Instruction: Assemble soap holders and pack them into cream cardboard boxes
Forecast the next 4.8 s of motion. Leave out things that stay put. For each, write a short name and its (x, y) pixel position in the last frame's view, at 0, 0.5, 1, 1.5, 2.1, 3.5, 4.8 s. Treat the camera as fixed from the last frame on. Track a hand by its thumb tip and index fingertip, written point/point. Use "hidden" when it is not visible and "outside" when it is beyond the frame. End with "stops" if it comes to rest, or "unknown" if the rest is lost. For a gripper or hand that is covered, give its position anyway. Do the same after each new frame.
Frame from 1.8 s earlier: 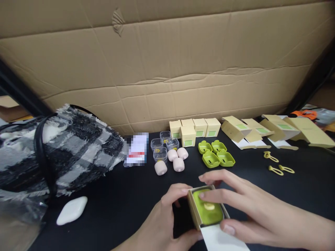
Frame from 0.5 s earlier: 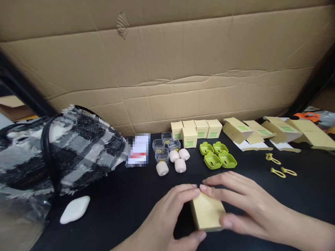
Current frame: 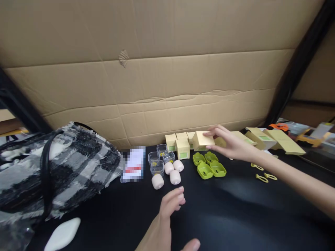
cream cardboard box: (203, 140) (197, 147) stops
yellow hanging loop: (262, 178) (262, 178) (262, 178) (259, 176) (232, 185) (209, 197) hidden
green soap holder lid: (218, 169) (218, 169) (218, 169) (218, 169) (218, 169) (201, 204) (205, 215)
left hand: (179, 212)/(185, 192) (191, 231)/(189, 201) (195, 248)/(196, 214) (189, 238)/(200, 231) (199, 243)/(203, 237) (208, 211)/(200, 192) (221, 236)/(201, 211)
right hand: (208, 147)/(204, 139) (199, 149)/(194, 143) (221, 146)/(212, 145) (258, 172)/(255, 178) (242, 185)/(235, 186) (212, 201)/(216, 203) (212, 211)/(217, 228)

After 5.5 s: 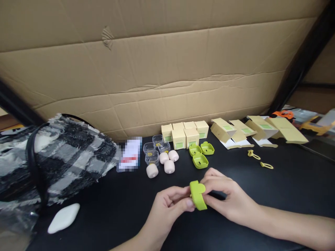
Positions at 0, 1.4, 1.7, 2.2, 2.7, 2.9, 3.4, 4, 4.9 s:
yellow hanging loop: hidden (197, 196) (189, 204) (185, 191) hidden hidden hidden hidden hidden
green soap holder lid: (198, 195) (200, 202) (191, 208) (189, 195) (191, 198) (190, 202) (196, 209) (197, 221) (193, 221)
pale pink soap: (173, 155) (173, 155) (173, 155) (176, 156) (195, 190) (192, 193) (193, 195) (195, 211) (197, 211)
left hand: (199, 201)/(197, 191) (183, 190)/(193, 185) (195, 198)/(192, 200) (182, 191)/(187, 187) (183, 186)/(197, 187) (184, 189)/(197, 190) (187, 192)/(197, 189) (188, 207)/(193, 200) (188, 210)/(190, 204)
right hand: (200, 194)/(201, 204) (208, 214)/(195, 187) (195, 167)/(181, 161) (177, 161)/(173, 156) (199, 203)/(191, 182) (193, 205)/(183, 189) (191, 215)/(184, 190) (197, 218)/(186, 211) (201, 223)/(192, 217)

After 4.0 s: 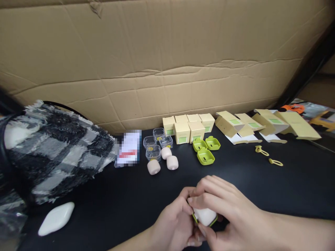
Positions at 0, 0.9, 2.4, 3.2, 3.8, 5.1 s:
yellow hanging loop: hidden hidden (250, 142) (225, 162) (211, 187) (200, 193)
green soap holder lid: (202, 218) (198, 220) (238, 142) (217, 172) (208, 195) (200, 194)
pale pink soap: (205, 214) (207, 214) (227, 141) (211, 181) hidden hidden
clear plastic soap holder base: (153, 153) (153, 153) (152, 152) (206, 210) (199, 206) (200, 205)
left hand: (197, 210)/(200, 200) (196, 213)/(197, 204) (156, 157)/(156, 155) (219, 250)/(216, 217) (205, 220)/(187, 180) (193, 209)/(199, 195)
right hand: (206, 220)/(194, 214) (210, 226)/(202, 221) (230, 138)/(218, 131) (216, 184)/(206, 157) (213, 212)/(196, 185) (226, 131)/(221, 121)

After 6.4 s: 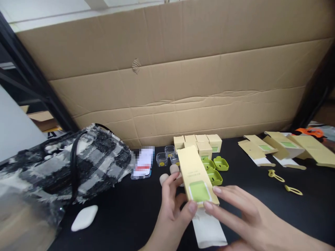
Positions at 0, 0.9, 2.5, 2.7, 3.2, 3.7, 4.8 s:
yellow hanging loop: hidden hidden hidden (215, 181) (215, 198) hidden hidden
green soap holder lid: hidden hidden (202, 192) (210, 183) (211, 200) hidden hidden
clear plastic soap holder base: hidden hidden (201, 201) (202, 188) (205, 211) hidden hidden
cream cardboard box: (197, 181) (197, 188) (217, 233) (220, 233) (210, 208) stops
left hand: (191, 196)/(178, 174) (192, 198)/(181, 169) outside/(205, 223) outside/(210, 226) (202, 232)/(198, 198) (202, 232)/(204, 198) (203, 234)/(205, 199)
right hand: (218, 243)/(202, 206) (213, 235)/(197, 228) (208, 204)/(201, 193) (213, 195)/(212, 183) (221, 218)/(213, 200) (226, 204)/(210, 194) (210, 189)/(204, 183)

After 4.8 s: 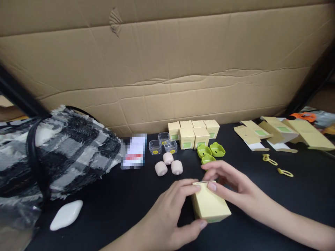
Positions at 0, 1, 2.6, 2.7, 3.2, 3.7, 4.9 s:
cream cardboard box: (211, 202) (223, 136) (216, 137) stops
green soap holder lid: (217, 150) (217, 150) (206, 210) (208, 209) (208, 208) (204, 203) (205, 198)
yellow hanging loop: (269, 158) (269, 158) hidden hidden (235, 153) (211, 204) hidden
left hand: (201, 226)/(205, 192) (191, 214)/(202, 197) (190, 221)/(205, 194) (195, 224)/(204, 194) (198, 222)/(202, 195) (199, 220)/(202, 189) (202, 209)/(200, 211)
right hand: (210, 180)/(202, 173) (223, 138)/(219, 131) unknown

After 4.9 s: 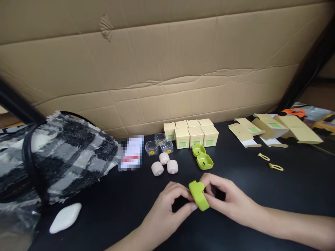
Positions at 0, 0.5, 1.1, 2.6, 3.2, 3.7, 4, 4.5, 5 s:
green soap holder lid: (199, 195) (200, 206) (198, 205) (204, 216) (190, 198) (190, 212) (199, 213) (190, 206) (192, 208)
yellow hanging loop: hidden hidden (199, 204) (196, 219) hidden hidden hidden hidden hidden
pale pink soap: (172, 167) (172, 167) (172, 167) (177, 170) (191, 198) (193, 209) (196, 206) (194, 201) (197, 203)
left hand: (196, 206)/(194, 207) (196, 215)/(196, 217) (194, 207)/(189, 214) (201, 226)/(202, 208) (183, 188)/(200, 203) (187, 195)/(205, 198) (192, 194)/(207, 205) (187, 201)/(194, 202) (190, 202)/(198, 207)
right hand: (200, 193)/(203, 198) (201, 204)/(200, 211) (204, 236)/(189, 188) (182, 173)/(176, 172) (199, 209)/(185, 192) (194, 222)/(180, 197) (196, 215)/(183, 200) (198, 211)/(183, 202) (198, 215)/(186, 202)

